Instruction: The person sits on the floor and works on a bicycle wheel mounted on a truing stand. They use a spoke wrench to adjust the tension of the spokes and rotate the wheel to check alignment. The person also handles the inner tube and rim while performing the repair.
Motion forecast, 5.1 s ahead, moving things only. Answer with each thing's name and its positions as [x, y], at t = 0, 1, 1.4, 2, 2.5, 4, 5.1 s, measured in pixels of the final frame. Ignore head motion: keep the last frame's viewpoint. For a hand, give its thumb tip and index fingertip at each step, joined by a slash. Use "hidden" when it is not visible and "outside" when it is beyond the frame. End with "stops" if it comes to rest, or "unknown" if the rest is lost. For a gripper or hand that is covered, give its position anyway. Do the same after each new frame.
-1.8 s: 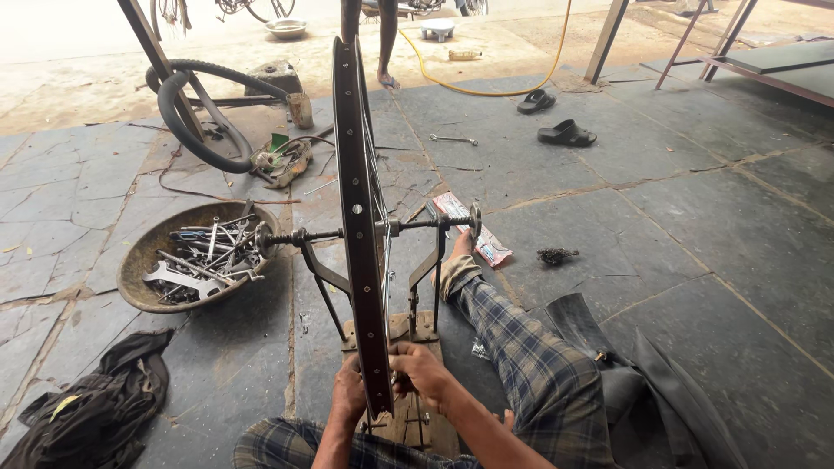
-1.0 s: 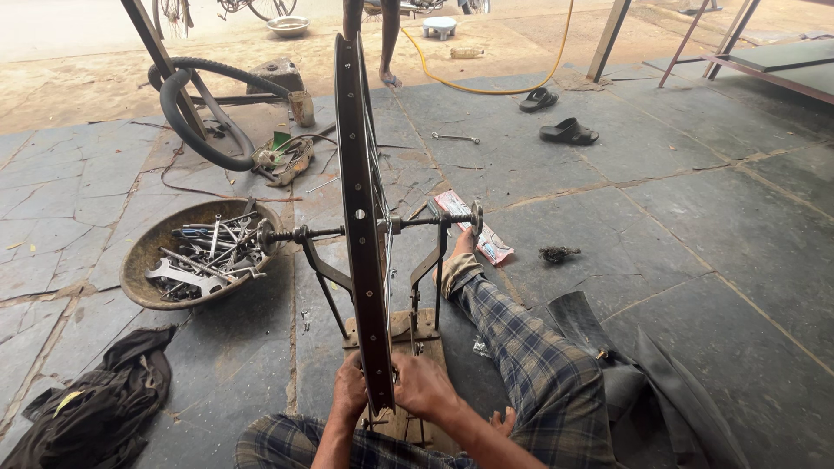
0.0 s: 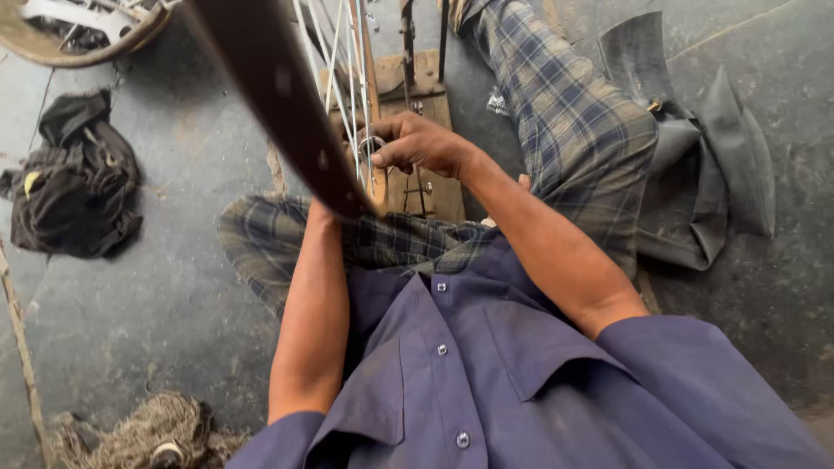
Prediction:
spoked bicycle wheel: [310, 85] [278, 88] [281, 90] [288, 87] [279, 86] [281, 75] [280, 78]
round metal spoke wrench: [371, 147] [371, 158] [363, 157] [374, 157] [374, 163] [397, 152] [360, 154]
left hand: [351, 140]/[356, 130] [368, 135]/[361, 128] [368, 137]/[355, 127] [370, 140]/[360, 128] [351, 139]/[349, 126] [348, 135]/[346, 102] [330, 138]/[345, 113]
right hand: [370, 160]/[359, 152] [370, 163]/[366, 145] [362, 167]/[375, 152] [361, 165]/[384, 146] [361, 175]/[379, 145] [398, 143]/[392, 139] [360, 155]/[354, 153]

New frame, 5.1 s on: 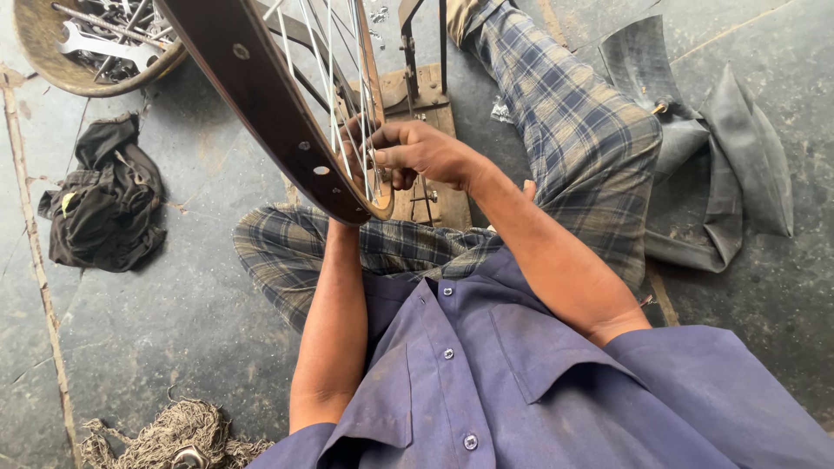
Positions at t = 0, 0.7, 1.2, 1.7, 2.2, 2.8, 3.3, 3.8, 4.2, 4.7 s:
spoked bicycle wheel: [297, 85] [300, 81] [297, 77] [299, 90] [285, 93] [254, 24] outside outside outside outside
round metal spoke wrench: [373, 156] [374, 170] [375, 178] [397, 153] [374, 173] [366, 186] [364, 206] [386, 198] [399, 192] [393, 196]
left hand: [344, 141]/[359, 118] [356, 157]/[357, 121] [372, 181]/[360, 139] [368, 158]/[364, 126] [374, 154]/[372, 132] [374, 177]/[366, 144] [363, 194]/[366, 173] [371, 199]/[382, 187] [376, 193]/[390, 193] [387, 187]/[390, 170]
right hand: [373, 157]/[367, 155] [372, 175]/[351, 141] [369, 184]/[353, 156] [395, 143]/[387, 136] [377, 165]/[369, 158] [359, 187]/[358, 173] [368, 202]/[337, 171] [384, 205]/[352, 181] [390, 207]/[355, 181] [357, 220]/[366, 202]

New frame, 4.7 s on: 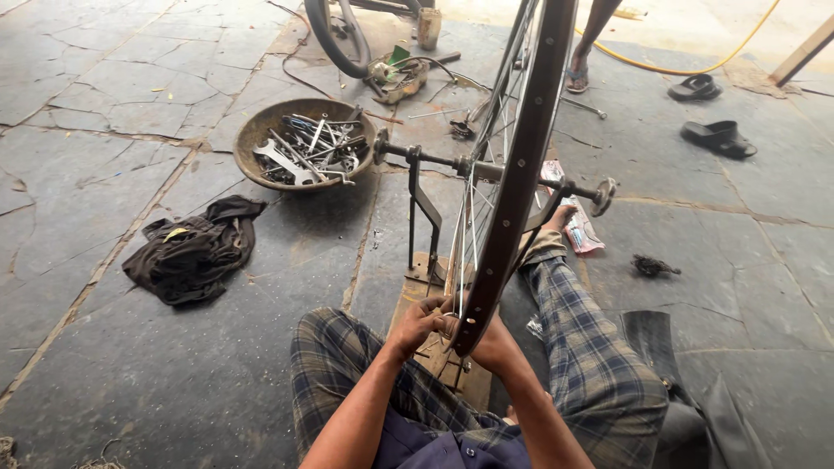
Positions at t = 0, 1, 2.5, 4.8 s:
spoked bicycle wheel: [511, 173] [487, 169] [448, 153] [448, 153]
round metal spoke wrench: [447, 322] hidden [486, 345] hidden
left hand: [448, 312]/[454, 302] [439, 306]/[447, 305] [425, 152]/[419, 148] unknown
right hand: [434, 320]/[443, 312] [442, 325]/[440, 307] [492, 313]/[486, 332] [503, 395]/[488, 364]

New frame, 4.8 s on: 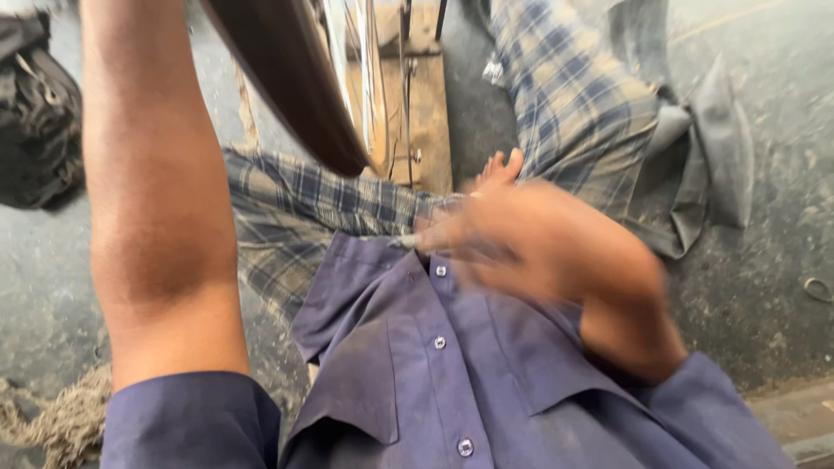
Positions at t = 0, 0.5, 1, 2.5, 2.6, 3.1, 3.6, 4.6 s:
spoked bicycle wheel: [313, 72] [313, 72] outside outside outside outside outside outside
right hand: [452, 270]/[420, 234] [444, 171]/[459, 156] [422, 154]/[449, 169] [437, 139]/[444, 137] [435, 135]/[441, 129] [447, 132]/[452, 128] [445, 133]/[449, 127] [369, 155]/[365, 124]

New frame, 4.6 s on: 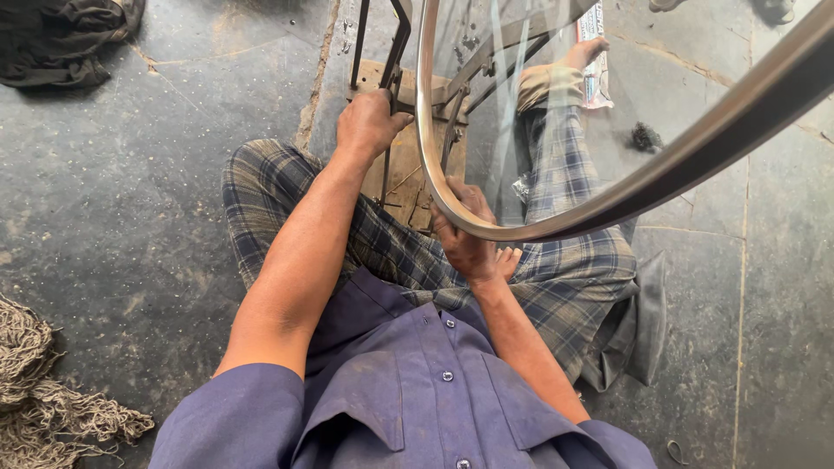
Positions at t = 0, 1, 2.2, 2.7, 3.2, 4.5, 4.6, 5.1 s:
spoked bicycle wheel: [580, 104] [575, 102] [575, 98] [575, 97] [570, 104] [551, 109] [546, 108] [550, 114]
left hand: [411, 119]/[386, 114] [410, 120]/[387, 115] [406, 116]/[386, 113] [406, 114]/[386, 112] [405, 115]/[386, 113] [399, 87]/[386, 92] [417, 108]/[401, 106] [438, 138]/[420, 128]
right hand: [437, 205]/[449, 182] [436, 219]/[454, 188] [435, 211]/[448, 192] [455, 220]/[459, 205] [449, 226]/[459, 209] [478, 248]/[475, 223] [504, 241]/[475, 224] [455, 198]/[454, 189]

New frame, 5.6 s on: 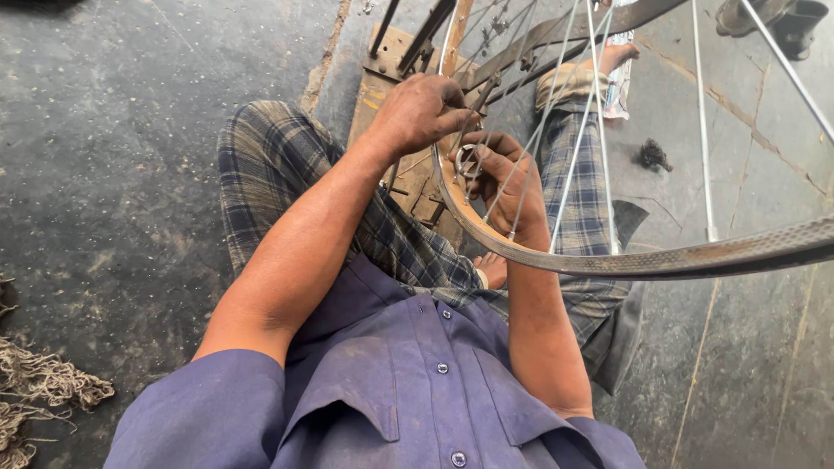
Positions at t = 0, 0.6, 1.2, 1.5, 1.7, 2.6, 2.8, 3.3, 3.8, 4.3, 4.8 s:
spoked bicycle wheel: [599, 124] [608, 124] [613, 115] [636, 63] [658, 28] [647, 16] [645, 25] [610, 75] [598, 81] [609, 80] [607, 83]
round metal spoke wrench: [468, 160] [464, 158] [463, 169] [477, 162] [476, 187] [465, 182] [476, 186] [488, 163] [467, 174] [460, 174] [464, 168]
left hand: [474, 118]/[455, 110] [473, 116]/[455, 108] [467, 133]/[476, 112] [466, 153]/[482, 141] [469, 178]/[503, 157] [495, 156]/[484, 147] [477, 138]/[461, 128] [486, 143]/[476, 125] [485, 148]/[479, 131] [483, 150]/[481, 128] [475, 153]/[476, 126]
right hand: [481, 148]/[472, 141] [460, 166]/[466, 143] [477, 174]/[469, 156] [486, 169]/[481, 131] [485, 187]/[484, 137] [479, 183]/[473, 172] [482, 186]/[483, 177] [490, 152]/[486, 141] [465, 169]/[465, 145] stops

